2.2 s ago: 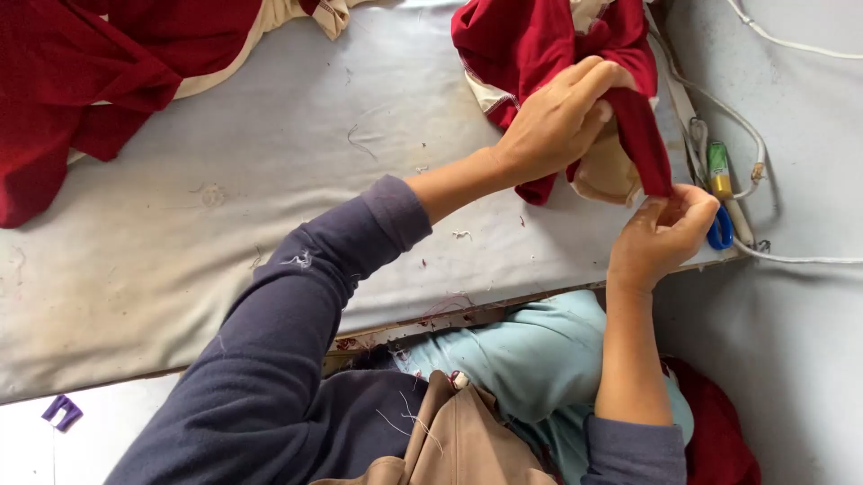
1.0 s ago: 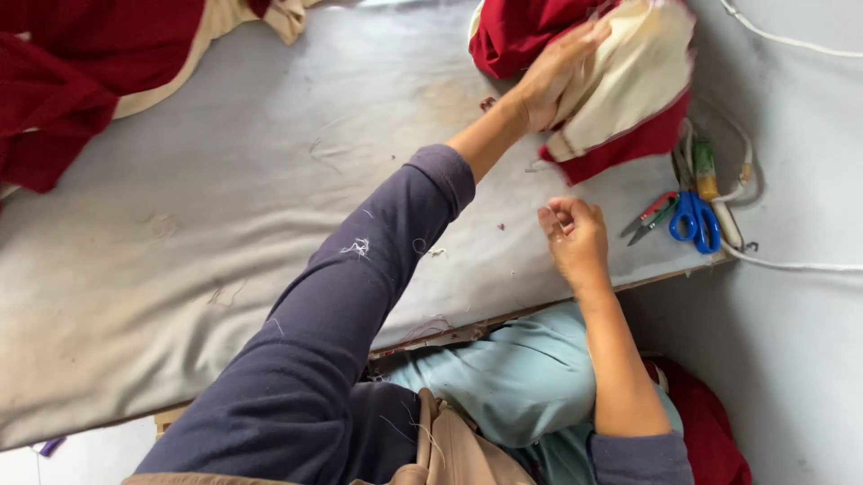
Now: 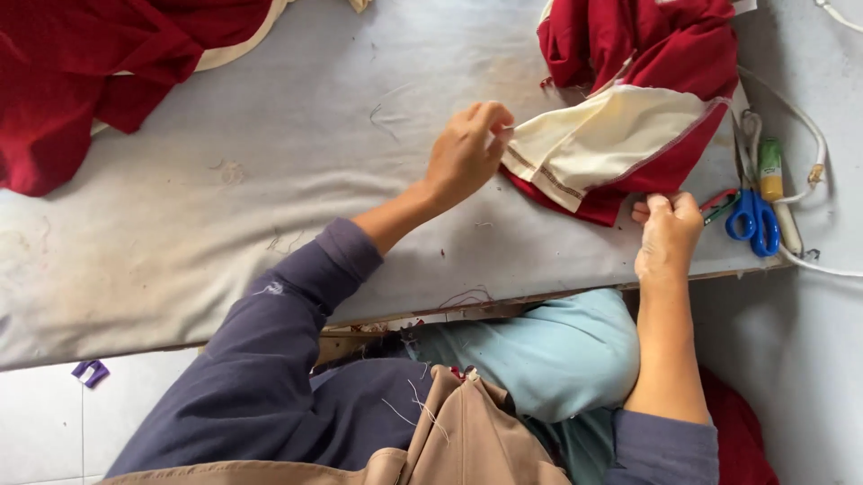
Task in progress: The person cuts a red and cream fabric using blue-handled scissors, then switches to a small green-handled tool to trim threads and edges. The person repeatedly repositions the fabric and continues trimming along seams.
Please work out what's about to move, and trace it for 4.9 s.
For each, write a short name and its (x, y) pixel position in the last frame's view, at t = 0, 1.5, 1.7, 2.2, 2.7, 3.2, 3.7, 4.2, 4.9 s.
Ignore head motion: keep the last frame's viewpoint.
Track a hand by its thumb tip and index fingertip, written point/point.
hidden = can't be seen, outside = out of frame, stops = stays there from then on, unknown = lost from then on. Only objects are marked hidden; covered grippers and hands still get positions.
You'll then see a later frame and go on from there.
red and cream garment: (634, 94) (610, 79) (617, 86) (620, 94) (603, 81) (595, 62) (599, 57) (591, 32) (561, 26)
blue-handled scissors: (748, 199) (748, 199) (748, 199) (748, 199) (748, 192) (759, 231) (691, 196) (606, 172) (568, 196)
left hand: (505, 135)/(508, 120) (504, 165)/(531, 186) (454, 139)/(474, 152) (472, 93)/(468, 91) (483, 117)/(469, 133) (498, 116)/(484, 126) (504, 98)/(489, 115) (496, 75)/(516, 83) (481, 50)/(498, 74)
right hand: (656, 196)/(653, 193) (571, 110)/(593, 14) (577, 160)/(570, 144) (703, 239)/(696, 225) (762, 218)/(768, 220) (763, 257)/(757, 261) (673, 258)/(651, 229) (576, 237)/(582, 219) (561, 250)/(599, 253)

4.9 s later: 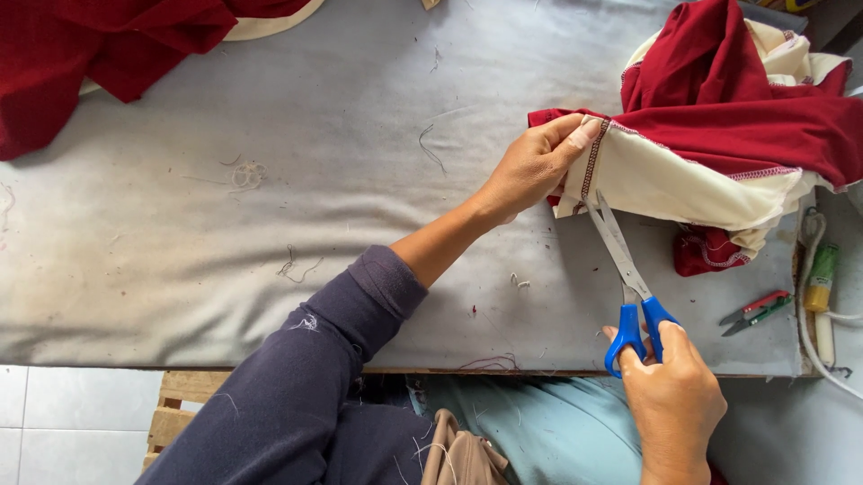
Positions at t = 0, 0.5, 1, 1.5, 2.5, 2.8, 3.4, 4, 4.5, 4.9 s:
red and cream garment: (715, 132) (714, 141) (736, 133) (737, 133) (737, 138) stops
blue-handled scissors: (632, 286) (630, 293) (640, 291) (646, 291) (653, 285) (653, 282) (653, 281) (652, 286) (655, 283) (692, 281)
left hand: (595, 123)/(603, 152) (603, 130)/(601, 162) (609, 141)/(629, 164) (615, 145)/(631, 168) (615, 186)/(648, 165) (622, 199)/(653, 182) (626, 214)/(659, 186) (618, 211)/(644, 191) (627, 221)/(655, 202) (622, 229)/(647, 212)
right hand: (608, 338)/(652, 353) (619, 342)/(651, 367) (604, 337)/(660, 359) (616, 334)/(660, 362) (615, 332)/(664, 358) (616, 326)/(663, 355) (616, 324)/(664, 353) (622, 329)/(659, 365) (624, 325)/(662, 357) (639, 312)/(649, 332)

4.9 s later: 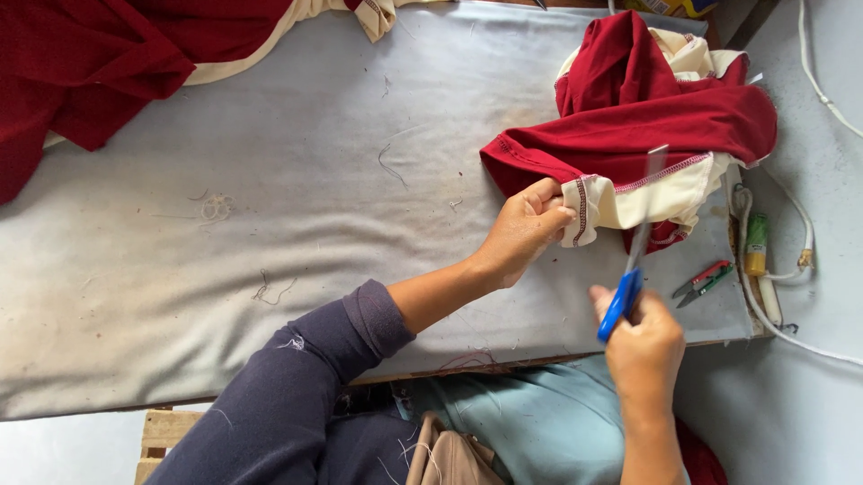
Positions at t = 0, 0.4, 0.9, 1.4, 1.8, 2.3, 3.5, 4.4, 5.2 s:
blue-handled scissors: (635, 259) (656, 177) (614, 215) (585, 244) (590, 244) (590, 249) (587, 243) (587, 245) (590, 239)
left hand: (567, 219)/(587, 202) (566, 228)/(575, 204) (510, 189)/(496, 205) (525, 180)/(530, 159) (530, 192)/(543, 162) (535, 192)/(543, 161) (549, 200)/(545, 156) (543, 194)/(541, 149) (552, 216)/(554, 153)
right hand: (595, 294)/(607, 311) (603, 219)/(629, 212) (576, 276)/(581, 270) (567, 296)/(610, 294) (574, 296)/(615, 297) (579, 297)/(615, 311) (577, 295)/(604, 286) (578, 297)/(604, 291) (575, 287)/(604, 286)

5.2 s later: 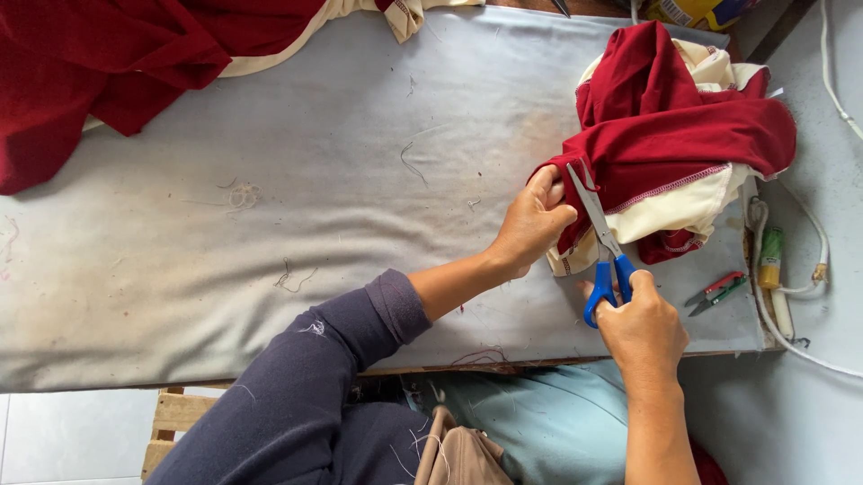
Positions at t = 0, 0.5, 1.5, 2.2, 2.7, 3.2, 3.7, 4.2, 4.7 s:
left hand: (572, 217)/(576, 157) (573, 221)/(572, 156) (584, 211)/(580, 153) (592, 223)/(588, 159) (589, 236)/(584, 169) (587, 198)/(585, 153) (595, 211)/(588, 154) (600, 226)/(595, 157) (599, 239)/(600, 174)
right hand: (591, 290)/(619, 289) (591, 290)/(626, 292) (587, 286)/(627, 297) (593, 285)/(631, 300) stops

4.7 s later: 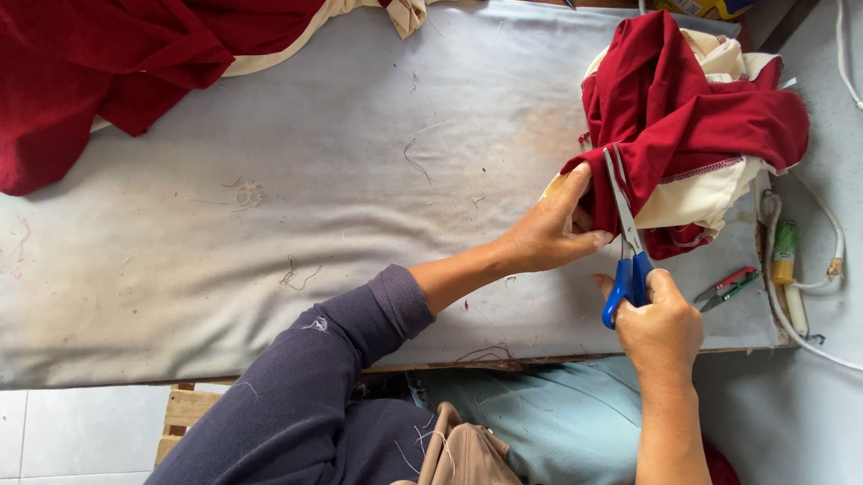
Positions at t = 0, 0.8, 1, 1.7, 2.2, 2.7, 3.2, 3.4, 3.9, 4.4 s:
blue-handled scissors: (630, 236) (627, 236) (627, 238) (630, 238) (631, 237) (630, 235) (632, 234) (633, 238) (637, 239) (717, 177)
left hand: (605, 233)/(605, 168) (602, 210)/(595, 170) (604, 210)/(587, 187) (611, 228)/(591, 193) (604, 198)/(608, 174) (604, 207)/(590, 190) (612, 224)/(604, 198) (610, 219)/(605, 187) (609, 230)/(592, 208) (619, 243)/(631, 164)
right hand: (598, 284)/(637, 301) (597, 282)/(639, 299) (600, 283)/(642, 313) (602, 282)/(644, 311) (599, 281)/(644, 310) (602, 279)/(647, 308) (596, 277)/(648, 302) (608, 282)/(650, 312) (608, 282)/(653, 319) (637, 218)/(669, 208)

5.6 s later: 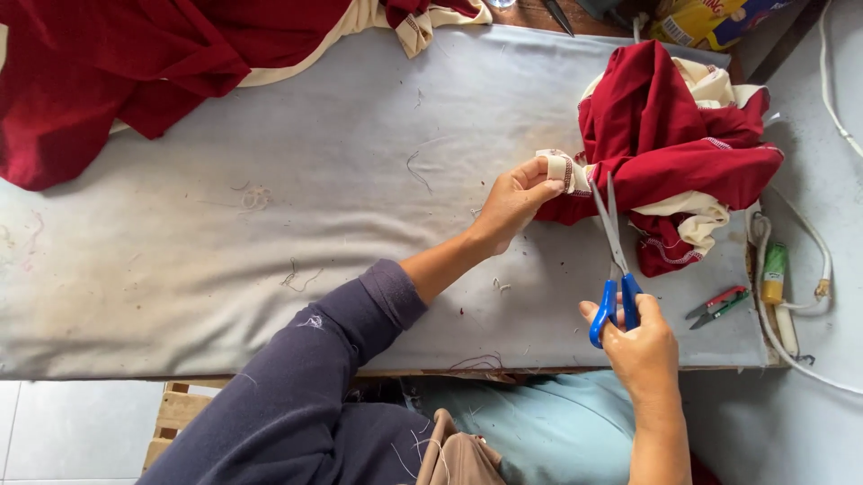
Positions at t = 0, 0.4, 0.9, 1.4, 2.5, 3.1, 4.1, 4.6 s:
blue-handled scissors: (619, 263) (610, 260) (617, 260) (617, 256) (636, 253) (617, 262) stops
left hand: (560, 183)/(576, 169) (565, 187)/(576, 168) (579, 193)/(588, 175) (587, 211)/(600, 186) (576, 203)/(580, 194) (578, 214)/(598, 177) (574, 210)/(595, 179) (581, 211)/(600, 180)
right hand: (584, 310)/(613, 309) (579, 311)/(618, 307) (595, 309)/(631, 333) (585, 304)/(628, 316) (597, 287)/(623, 301) (596, 307)/(632, 329) (582, 308)/(625, 333) (586, 308)/(629, 343)

